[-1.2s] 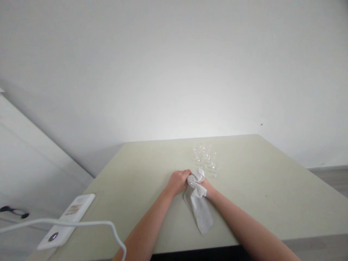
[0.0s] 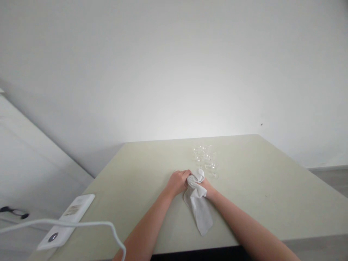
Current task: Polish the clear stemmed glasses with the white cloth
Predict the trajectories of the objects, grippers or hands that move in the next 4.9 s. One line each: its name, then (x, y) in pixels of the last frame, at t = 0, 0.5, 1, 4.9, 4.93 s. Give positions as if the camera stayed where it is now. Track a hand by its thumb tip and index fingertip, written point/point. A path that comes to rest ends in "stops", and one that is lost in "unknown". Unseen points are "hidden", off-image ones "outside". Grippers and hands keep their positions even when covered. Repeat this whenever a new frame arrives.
white cloth: (200, 202) (200, 202) (200, 202) (196, 187) (196, 187)
right hand: (190, 182)/(190, 180) (190, 182)/(191, 181) (190, 182)/(190, 180) (194, 177)/(193, 175) (195, 176)/(193, 174)

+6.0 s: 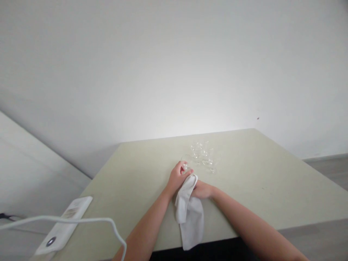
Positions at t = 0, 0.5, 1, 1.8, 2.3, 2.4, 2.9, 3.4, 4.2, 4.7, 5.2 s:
clear stemmed glass: (187, 165) (194, 163) (198, 164) stops
left hand: (191, 171)/(187, 164) (191, 178)/(194, 177) (194, 183)/(199, 179) unknown

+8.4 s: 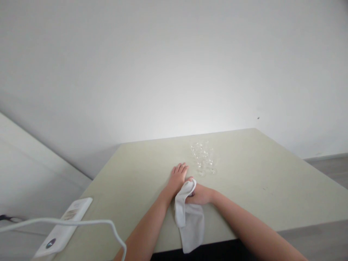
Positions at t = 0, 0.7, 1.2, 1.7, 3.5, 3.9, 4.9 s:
white cloth: (189, 216) (189, 216) (189, 216) (189, 217) (188, 212) (187, 209) (188, 199)
left hand: (190, 177)/(188, 167) (190, 177)/(188, 167) (190, 177)/(188, 167) (190, 177)/(188, 167) (192, 181)/(195, 180) (191, 181)/(190, 181) (184, 171)/(186, 168)
right hand: (183, 202)/(180, 200) (183, 203)/(181, 201) (183, 202)/(180, 201) (183, 202)/(180, 201) (183, 196)/(180, 197) (184, 187)/(180, 186) (186, 179)/(181, 176)

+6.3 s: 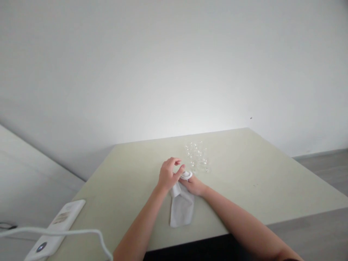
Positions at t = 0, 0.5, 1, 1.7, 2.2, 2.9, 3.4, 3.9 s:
white cloth: (182, 203) (182, 204) (181, 201) (182, 201) (182, 201) (182, 202) (183, 207) (195, 232)
bunch of clear stemmed glasses: (191, 151) (191, 151) (194, 148) (159, 148) (147, 162) (148, 164) (142, 165) (142, 165)
bunch of clear stemmed glasses: (203, 159) (203, 159) (203, 159) (203, 159) (203, 159) (203, 159) (202, 163) (177, 165)
left hand: (183, 167)/(182, 162) (182, 171)/(184, 174) (189, 147)/(195, 142) (156, 147)/(157, 146) (143, 158)/(143, 158) (148, 155)/(146, 147) (199, 155)/(207, 157) (170, 167)/(174, 168)
right hand: (179, 180)/(173, 178) (179, 179)/(174, 177) (179, 180)/(177, 181) (178, 182)/(175, 182) (179, 182)/(176, 183) (178, 183)/(176, 184) (178, 182)/(172, 179) (182, 220)/(179, 221)

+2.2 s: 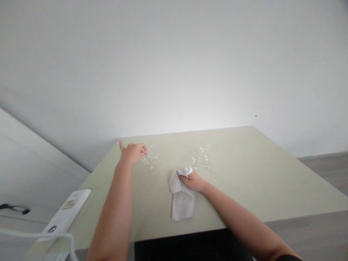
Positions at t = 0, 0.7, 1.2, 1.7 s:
white cloth: (182, 195) (182, 196) (183, 200) (194, 225)
bunch of clear stemmed glasses: (202, 157) (202, 157) (204, 159) (179, 161)
left hand: (145, 152)/(146, 152) (150, 149)/(148, 141) (201, 152)/(208, 154) (172, 162)/(176, 163)
right hand: (180, 177)/(177, 177) (179, 178)/(177, 178) (179, 177)/(173, 173) (182, 212)/(179, 213)

